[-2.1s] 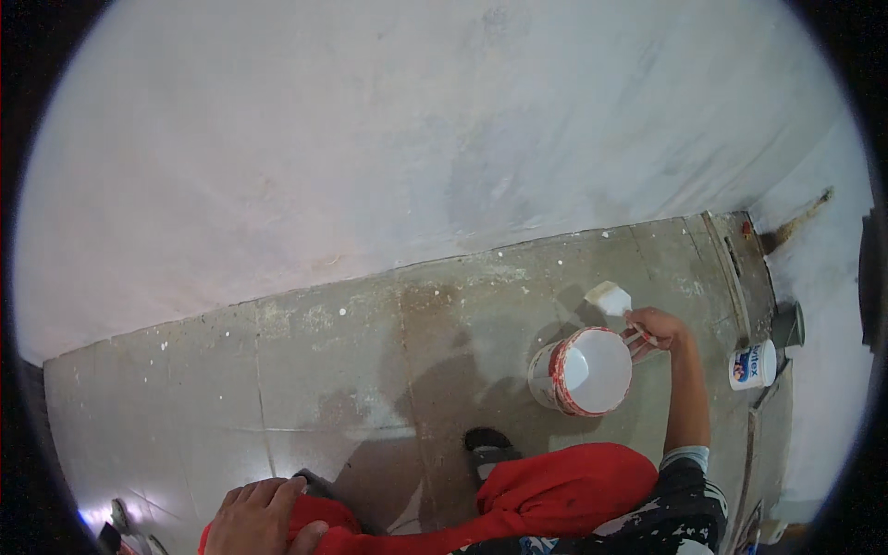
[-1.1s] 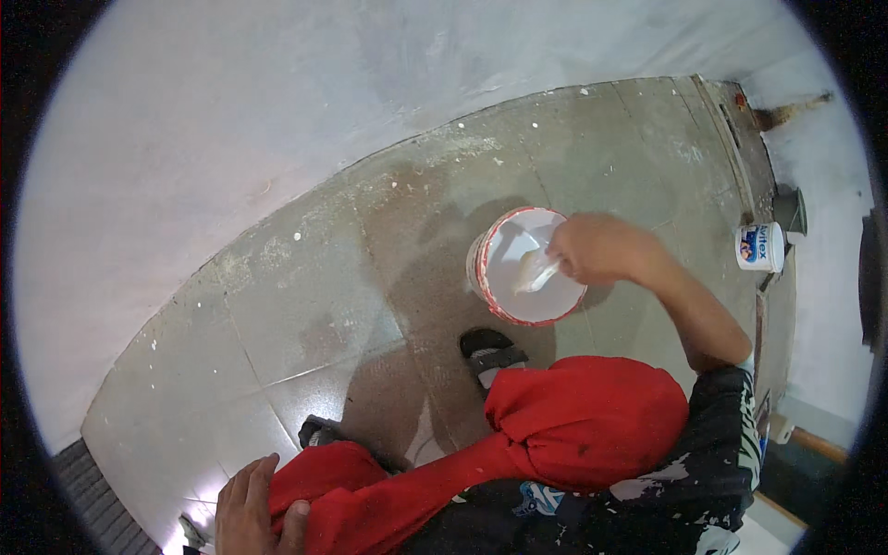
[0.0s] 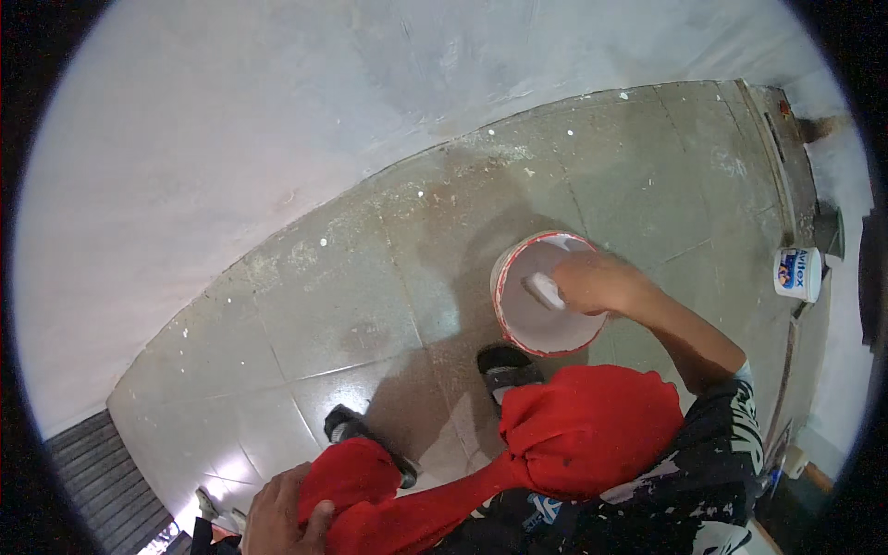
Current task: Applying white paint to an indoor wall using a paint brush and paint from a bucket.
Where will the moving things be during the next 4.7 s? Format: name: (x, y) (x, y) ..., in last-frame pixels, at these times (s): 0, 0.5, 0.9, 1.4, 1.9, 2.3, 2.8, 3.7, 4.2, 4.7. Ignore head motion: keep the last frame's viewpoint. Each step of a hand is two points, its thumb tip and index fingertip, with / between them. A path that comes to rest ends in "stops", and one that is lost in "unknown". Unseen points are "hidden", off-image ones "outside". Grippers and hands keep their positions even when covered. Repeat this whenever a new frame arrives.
white paint brush: (547, 290) (591, 293) (648, 293) hidden hidden outside (305, 69) hidden hidden hidden
left hand: (332, 507)/(308, 468) (417, 481)/(396, 428) (403, 419)/(387, 381) (413, 334)/(407, 298) (395, 342)/(390, 309) (397, 339)/(386, 318) (402, 346)/(390, 320) (402, 341)/(393, 308) (395, 338)/(387, 304) (403, 348)/(394, 312)
right hand: (574, 287)/(572, 286) (637, 280)/(634, 288) (683, 321)/(668, 330) unknown

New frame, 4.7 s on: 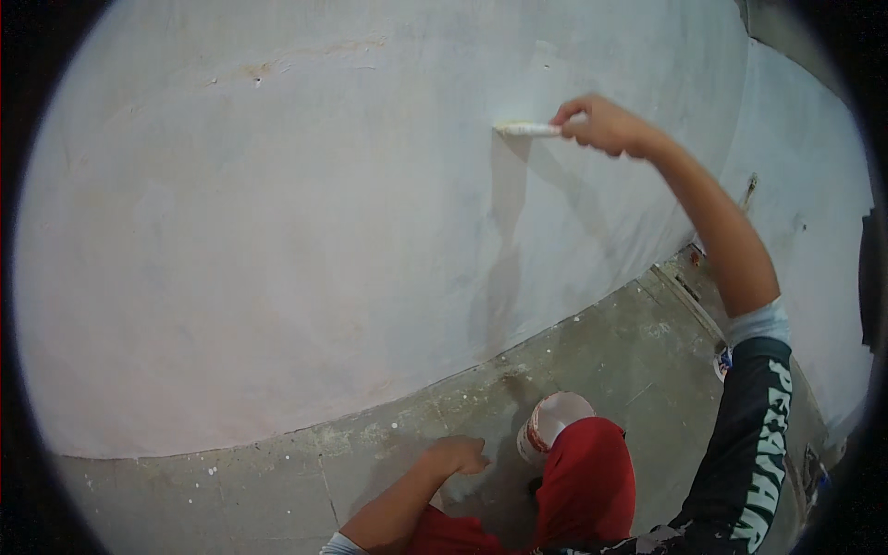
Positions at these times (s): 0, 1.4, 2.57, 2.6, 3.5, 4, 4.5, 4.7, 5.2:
white paint brush: (530, 129) (603, 27) (385, 78) (386, 104) (379, 61) (565, 373) (541, 432) (538, 430) (541, 440)
left hand: (490, 459)/(475, 448) (497, 451)/(480, 439) (479, 452)/(463, 448) (477, 453)/(461, 448) (481, 484)/(469, 466) (471, 493)/(461, 472) (470, 483)/(461, 463) stops
right hand: (564, 128)/(562, 128) (617, 32)/(621, 20) (419, 109)/(421, 96) (411, 156)/(412, 144) (409, 77)/(415, 57) (591, 361)/(588, 352) (558, 435)/(547, 430) (556, 434)/(542, 427) (562, 439)/(550, 434)

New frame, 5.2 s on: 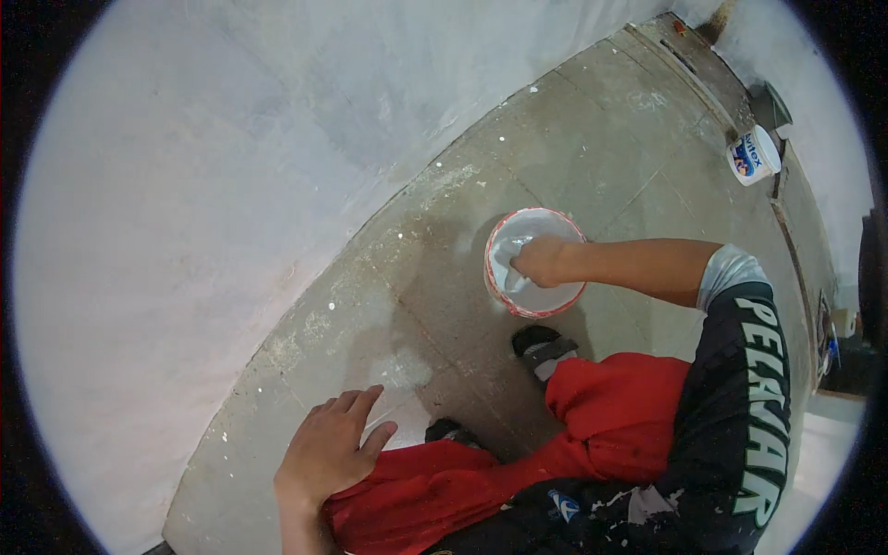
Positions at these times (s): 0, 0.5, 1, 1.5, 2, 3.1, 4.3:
white paint brush: (515, 275) (534, 264) (574, 236) (574, 233) (555, 142) hidden hidden
left hand: (389, 424)/(375, 387) (388, 429)/(373, 393) (393, 448)/(370, 414) (399, 443)/(381, 424) (373, 390)/(370, 380) (420, 466)/(426, 446) (421, 484)/(440, 469)
right hand: (543, 271)/(525, 264) (553, 247)/(560, 249) (602, 208)/(602, 216) (589, 209)/(586, 221) (597, 158)/(576, 168) unknown

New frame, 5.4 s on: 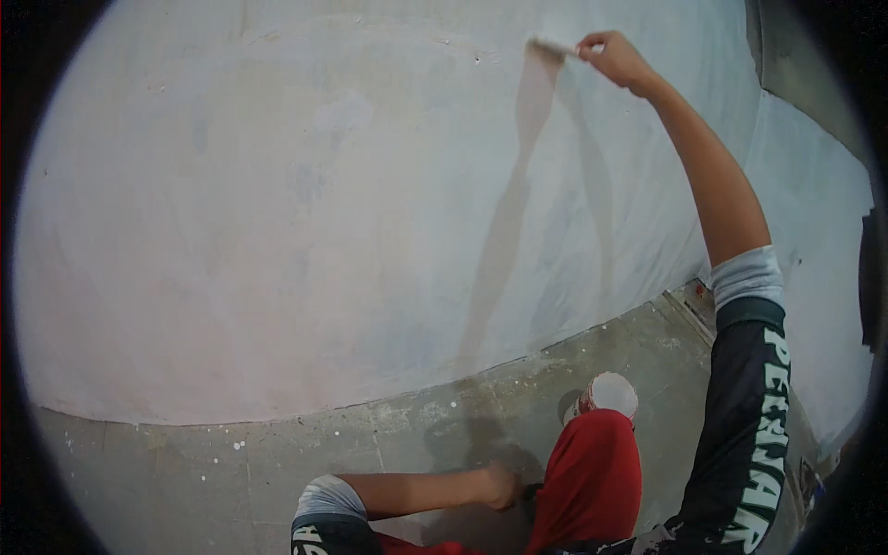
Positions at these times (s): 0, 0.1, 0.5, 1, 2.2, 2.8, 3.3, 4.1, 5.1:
white paint brush: (555, 47) (565, 16) (517, 104) outside (419, 105) (412, 62) (407, 24) (418, 192) (600, 411)
left hand: (510, 503)/(510, 491) (511, 502)/(513, 490) (508, 507)/(520, 497) (501, 510)/(519, 495) (506, 517)/(512, 501) (505, 515)/(514, 504) (500, 510)/(520, 500) (498, 517)/(511, 509) (457, 538)/(446, 531)
right hand: (577, 52)/(579, 53) (589, 21)/(590, 15) (547, 99)/(547, 93) outside (448, 106)/(456, 109) outside (432, 4)/(443, 10) (457, 180)/(460, 180) (612, 413)/(608, 411)

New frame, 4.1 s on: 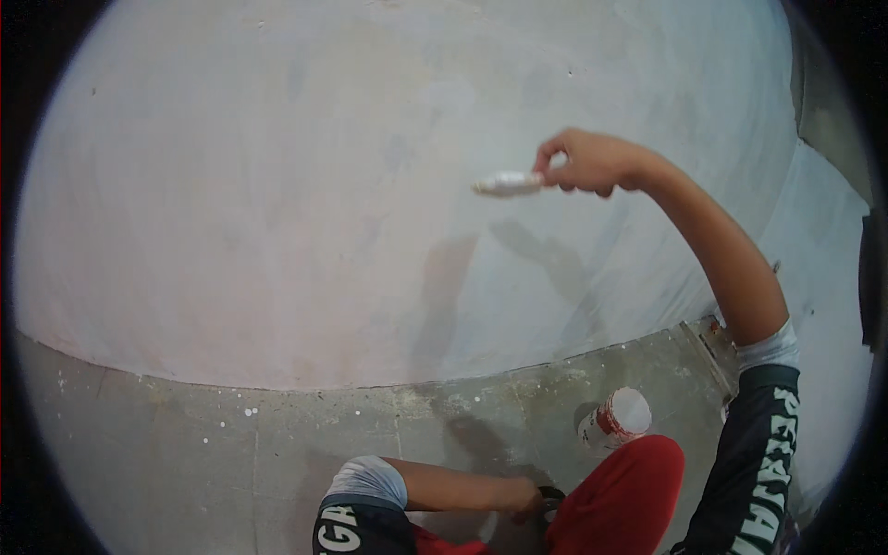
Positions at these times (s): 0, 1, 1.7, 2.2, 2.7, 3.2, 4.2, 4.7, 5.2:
white paint brush: (511, 183) (613, 423) (623, 410) (648, 425) (662, 401) (664, 198) outside (519, 14) outside
left hand: (509, 513)/(521, 507) (468, 531)/(457, 523) (474, 527)/(463, 521) (457, 522)/(453, 516) (454, 512)/(455, 505) (537, 495)/(540, 490) (532, 503)/(530, 500) (538, 499)/(536, 497) (538, 503)/(539, 500)
right hand: (550, 179)/(548, 180) (623, 427)/(620, 424) (636, 410)/(636, 410) (665, 430)/(658, 439) (668, 420)/(661, 424) (678, 228)/(661, 225) outside (549, 2)/(550, 8) outside

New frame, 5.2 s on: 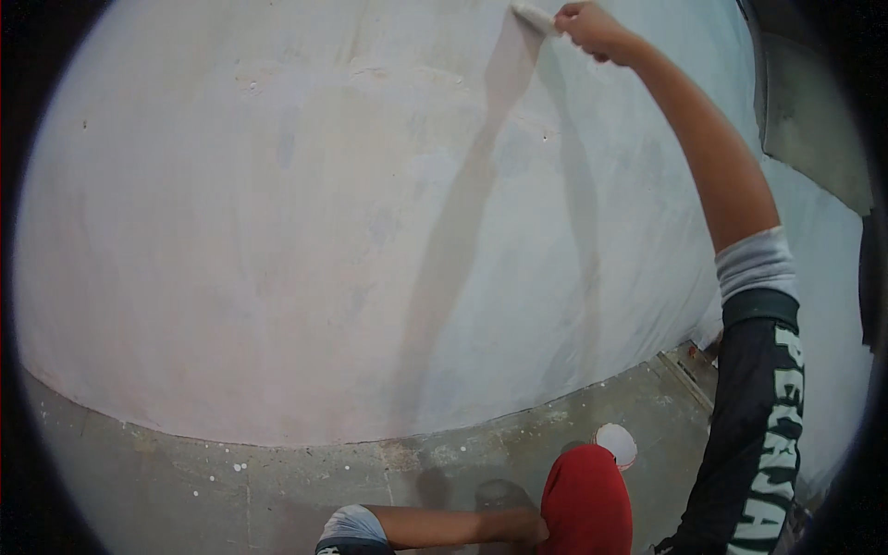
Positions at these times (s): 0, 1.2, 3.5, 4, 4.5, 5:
white paint brush: (537, 19) (561, 48) (601, 81) (590, 64) (552, 169) (572, 17)
left hand: (531, 541)/(532, 539) (524, 537)/(533, 532) (509, 541)/(513, 534) (508, 544)/(517, 537) (511, 547)/(516, 538) (494, 546)/(505, 539)
right hand: (560, 30)/(559, 34) (577, 57)/(577, 56) (612, 91)/(617, 86) (606, 77)/(608, 72) (581, 162)/(582, 163) (582, 22)/(583, 25)

